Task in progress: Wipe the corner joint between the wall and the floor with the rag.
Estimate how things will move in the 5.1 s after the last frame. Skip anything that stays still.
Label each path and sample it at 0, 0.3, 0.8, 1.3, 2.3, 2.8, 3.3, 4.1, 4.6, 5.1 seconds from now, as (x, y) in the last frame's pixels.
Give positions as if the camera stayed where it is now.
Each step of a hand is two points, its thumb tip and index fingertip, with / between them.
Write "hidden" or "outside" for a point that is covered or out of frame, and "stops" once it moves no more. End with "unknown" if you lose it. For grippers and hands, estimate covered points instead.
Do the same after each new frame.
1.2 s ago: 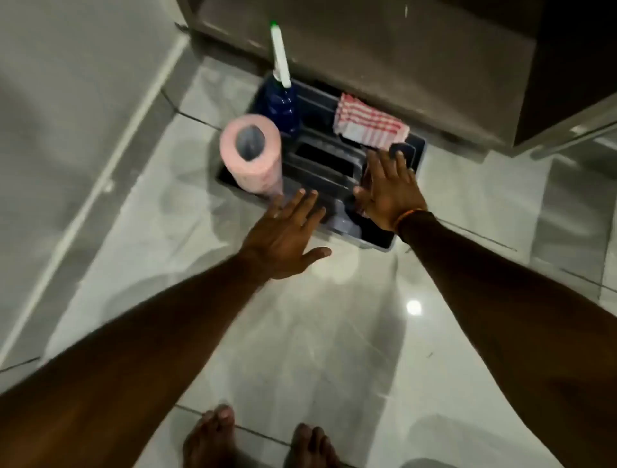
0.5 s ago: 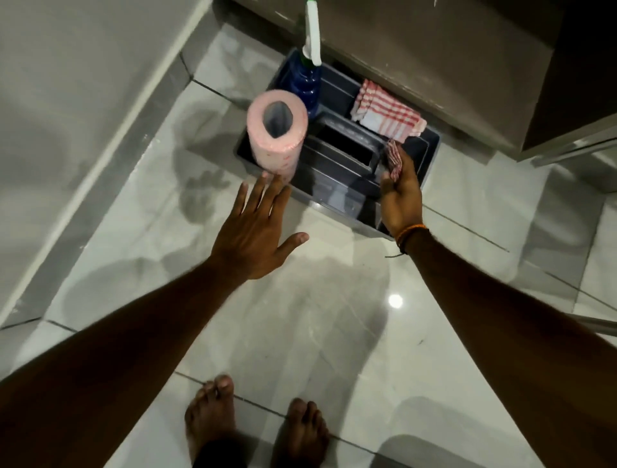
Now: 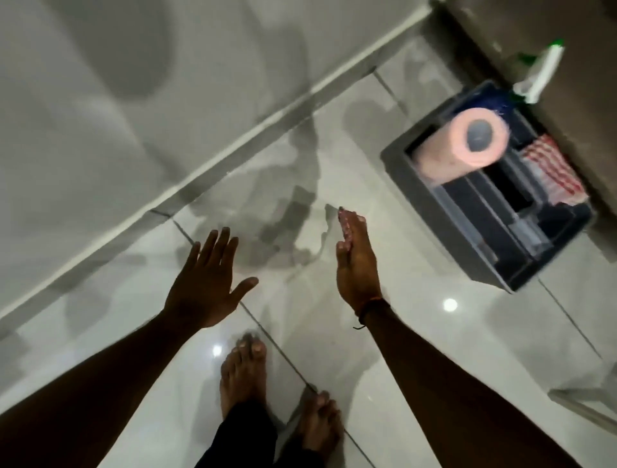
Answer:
small red checkered rag: (347, 222) (264, 208) (364, 92) (305, 134) (227, 184) (239, 174) (336, 112) (351, 102) (186, 211) (184, 215)
left hand: (254, 276)/(231, 238) (225, 280)/(202, 247) (221, 275)/(204, 245) (223, 270)/(205, 242) (219, 274)/(203, 247) (220, 273)/(205, 245) (224, 274)/(208, 247) (221, 268)/(206, 245) (217, 275)/(198, 245) (217, 277)/(197, 245)
right hand: (344, 239)/(343, 212) (257, 241)/(251, 212) (345, 93)/(353, 92) (294, 155)/(295, 132) (233, 214)/(213, 190) (248, 195)/(228, 178) (315, 130)/(326, 115) (326, 118)/(342, 103) (199, 238)/(176, 225) (203, 234)/(172, 226)

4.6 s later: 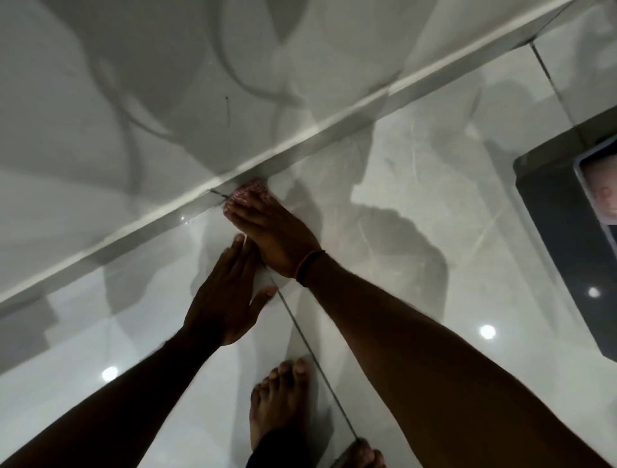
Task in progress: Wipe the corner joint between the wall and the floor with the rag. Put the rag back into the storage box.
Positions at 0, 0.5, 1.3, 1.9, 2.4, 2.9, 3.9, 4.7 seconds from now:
small red checkered rag: (248, 196) (245, 200) (335, 151) (485, 82) (541, 66) (275, 182) outside outside
left hand: (274, 286)/(256, 241) (274, 288)/(254, 241) (280, 285)/(262, 242) (276, 283)/(260, 243) (273, 283)/(260, 245) (277, 283)/(261, 242) outside outside
right hand: (258, 232)/(233, 211) (263, 227)/(228, 211) (350, 177)/(324, 159) (448, 117)/(465, 84) (504, 78)/(509, 87) (264, 228)/(256, 196) outside outside

